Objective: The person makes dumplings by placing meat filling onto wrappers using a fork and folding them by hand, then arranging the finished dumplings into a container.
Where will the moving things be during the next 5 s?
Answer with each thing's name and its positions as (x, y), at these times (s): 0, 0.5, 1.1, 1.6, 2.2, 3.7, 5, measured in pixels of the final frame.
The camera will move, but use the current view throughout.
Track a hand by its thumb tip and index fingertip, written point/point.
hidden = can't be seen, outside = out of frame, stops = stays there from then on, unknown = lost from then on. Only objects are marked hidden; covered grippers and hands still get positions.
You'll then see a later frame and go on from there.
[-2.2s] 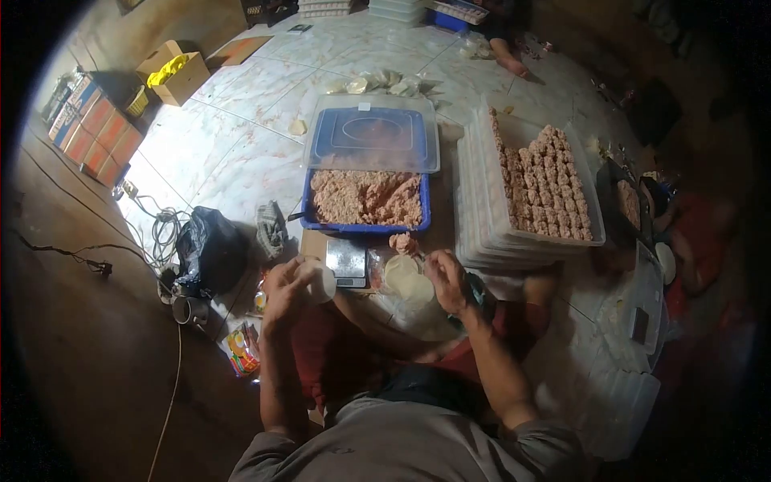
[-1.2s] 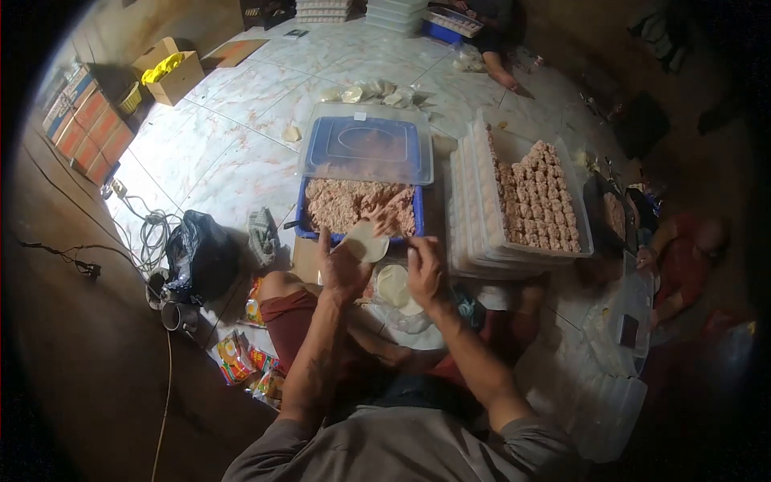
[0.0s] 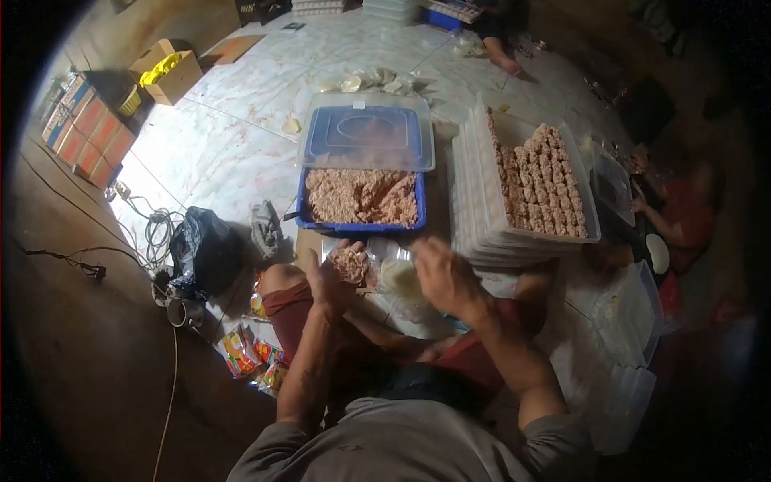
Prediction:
metal fork: (414, 232) (413, 209) (402, 261) (409, 282) (416, 286) (446, 290) (438, 293)
round dumpling wrapper: (349, 264) (353, 270) (372, 268) (371, 261) (396, 264) (421, 269) (405, 262)
left hand: (307, 249)/(348, 242) (317, 248)/(354, 253) (334, 235)/(389, 238) (330, 238)/(370, 226) (357, 240)/(400, 242) (444, 277)/(430, 264) (439, 280)/(415, 245)
right hand: (422, 259)/(416, 256) (424, 207)/(418, 208) (427, 267)/(420, 264) (432, 292)/(428, 286) (433, 304)/(426, 296) (449, 298)/(443, 285) (444, 317)/(433, 307)

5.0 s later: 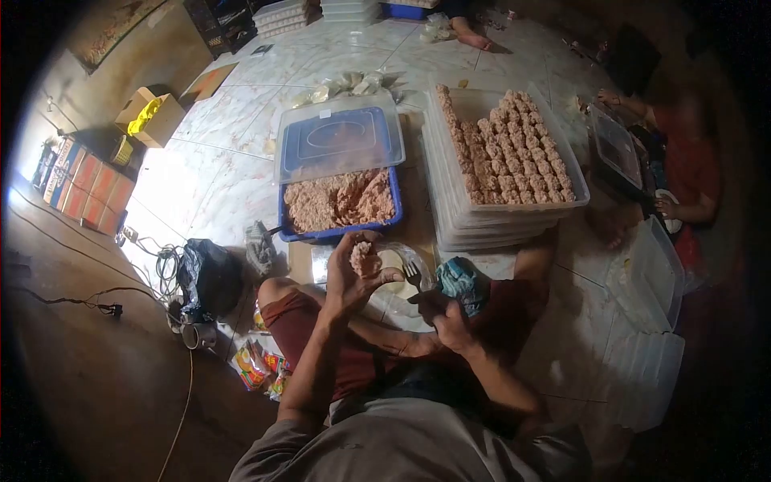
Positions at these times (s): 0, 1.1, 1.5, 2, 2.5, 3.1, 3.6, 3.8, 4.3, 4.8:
metal fork: (417, 284) (431, 284) (393, 287) (385, 230) (394, 271) (394, 275) (403, 276) (411, 261) (509, 278) (564, 286)
round dumpling wrapper: (365, 259) (368, 263) (370, 272) (331, 275) (377, 267) (377, 263) (363, 270) (380, 270) (452, 162) (495, 96)
left hand: (402, 272)/(374, 241) (389, 279)/(377, 258) (378, 274)/(372, 260) (352, 285)/(349, 274) (390, 273)/(380, 259) (390, 275)/(379, 259) (389, 285)/(380, 262) (397, 287)/(392, 258) (505, 85)/(488, 91) (522, 81)/(499, 92)
right hand: (427, 308)/(413, 300) (448, 287)/(440, 281) (422, 292)/(417, 287) (395, 237)/(395, 243) (418, 283)/(415, 278) (420, 288)/(418, 285) (426, 289)/(426, 287) (441, 277)/(442, 272) (555, 286)/(555, 284) (567, 293)/(567, 291)

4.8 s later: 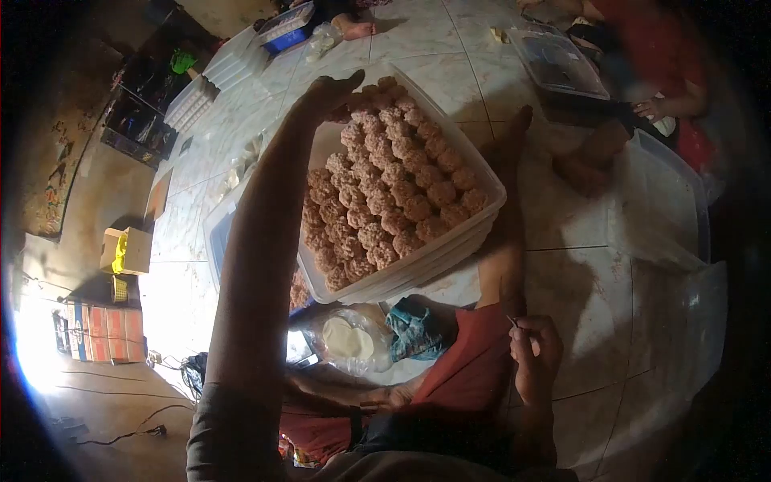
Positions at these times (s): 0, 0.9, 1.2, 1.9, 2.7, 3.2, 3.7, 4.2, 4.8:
metal fork: (513, 322) (477, 319) (483, 312) (373, 361) (267, 269) (276, 280) (269, 288) (277, 338) (297, 356)
round dumpling wrapper: (341, 111) (351, 110) (359, 120) (359, 120) hidden hidden hidden hidden hidden
round dumpling wrapper: hidden hidden hidden (296, 354) (312, 342) (316, 340) (312, 344) (227, 382) (276, 351)
left hand: (362, 71)/(351, 99) (343, 117)/(349, 98) (350, 112)/(354, 105) (243, 303)/(243, 299) (329, 351)/(335, 347) (337, 360)/(341, 347) (337, 365)/(336, 356) (213, 348)/(235, 324) (253, 333)/(282, 315)
right hand: (518, 331)/(519, 326) (494, 346)/(496, 341) (501, 339)/(502, 331) (385, 365)/(386, 358) (274, 273)/(276, 271) (280, 279)/(286, 279) (273, 289)/(276, 282) (291, 339)/(284, 335) (329, 373)/(319, 358)

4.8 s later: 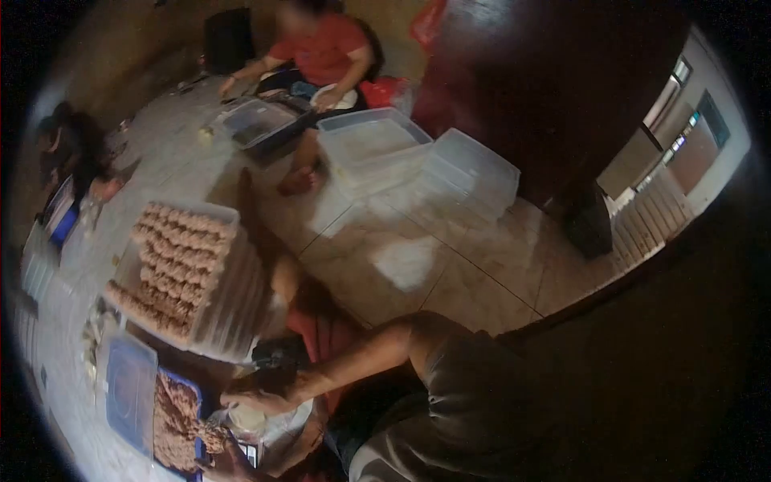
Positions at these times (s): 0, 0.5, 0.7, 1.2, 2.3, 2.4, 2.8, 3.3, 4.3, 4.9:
metal fork: (219, 415) (250, 414) (262, 414) (247, 399) (242, 379) (256, 386) (259, 388) (269, 395) (275, 406) (258, 406)
round dumpling wrapper: (213, 441) (215, 432) (216, 428) (225, 438) (221, 444) (212, 448) (227, 446) (222, 446) (220, 439) (229, 450)
left hand: (192, 452)/(198, 426) (205, 423)/(222, 395) (199, 448)/(208, 412) (206, 451)/(217, 419) (235, 427)/(226, 423) (227, 425)/(218, 425) (242, 425)/(220, 428) (242, 427)/(215, 427) (249, 419)/(221, 426) (242, 440)/(224, 434)
right hand: (249, 408)/(233, 403) (247, 402)/(235, 404) (261, 414)/(253, 418) (243, 403)/(237, 407) (247, 402)/(242, 405) (262, 406)/(257, 412) (266, 404)/(256, 404) (279, 411)/(272, 419) (266, 419)/(262, 419) (244, 421)/(242, 421)

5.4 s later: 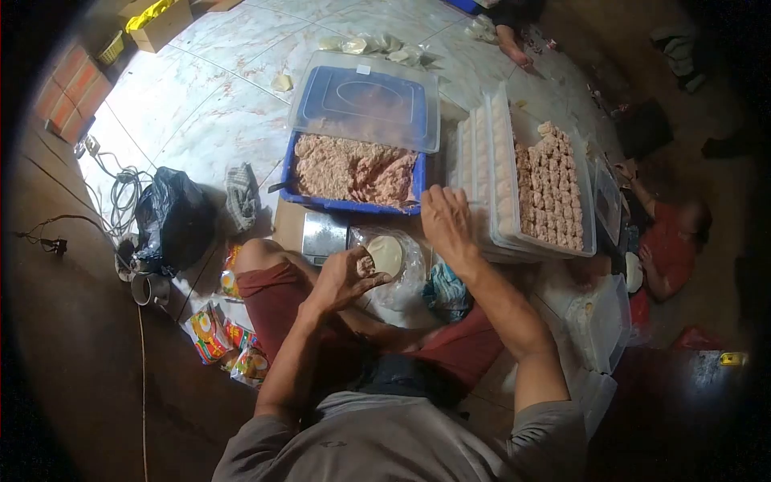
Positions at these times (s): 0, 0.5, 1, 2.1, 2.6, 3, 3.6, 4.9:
metal fork: (416, 202) (404, 247) (399, 265) (416, 266) (361, 187) (379, 193) stops
round dumpling wrapper: (365, 265) (366, 254) (381, 257) (381, 266) (402, 254) (559, 134) (538, 141) (538, 147)
teal cloth rag: (447, 292) (447, 292) (447, 292) (447, 292) (447, 292) (447, 292) (447, 292) (412, 259)
left hand: (386, 282)/(371, 264) (390, 272)/(379, 250) (398, 266)/(385, 250) (416, 288)/(406, 256) (380, 250)/(386, 207) (384, 260)/(383, 244) (383, 255)/(386, 251) (409, 285)/(418, 274)
right hand: (430, 204)/(430, 203) (422, 255)/(419, 252) (430, 279)/(430, 277) (462, 298)/(459, 294) (393, 238)/(406, 203) (555, 134)/(554, 118) (532, 135)/(532, 140) (433, 254)/(441, 243)

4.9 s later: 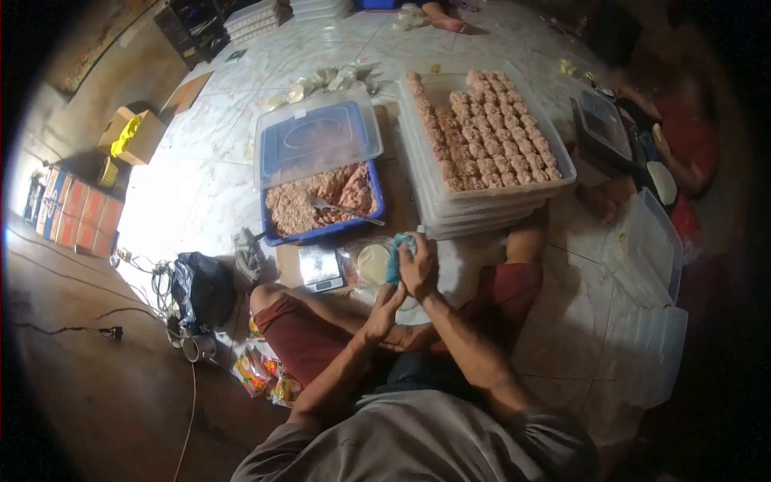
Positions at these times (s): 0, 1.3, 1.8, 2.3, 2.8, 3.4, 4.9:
metal fork: (343, 211) (343, 179) (333, 198) (385, 209) (373, 213) (353, 235) (359, 280)
round dumpling wrapper: (373, 260) (373, 260) (373, 257) (379, 259) (369, 255) (358, 256) (328, 267)
teal cloth rag: (399, 258) (437, 261) stops
left hand: (384, 282)/(399, 270) (369, 264)/(365, 269) (355, 254)/(364, 261) (374, 272)/(372, 259) (355, 258)/(356, 258) (333, 250)/(351, 253) (279, 265)/(317, 243)
right hand: (403, 247)/(408, 233) (348, 174)/(346, 173) (341, 188)/(339, 189) (391, 217)/(391, 212) (384, 217)/(384, 211) (353, 260)/(359, 249) (388, 292)/(373, 286)

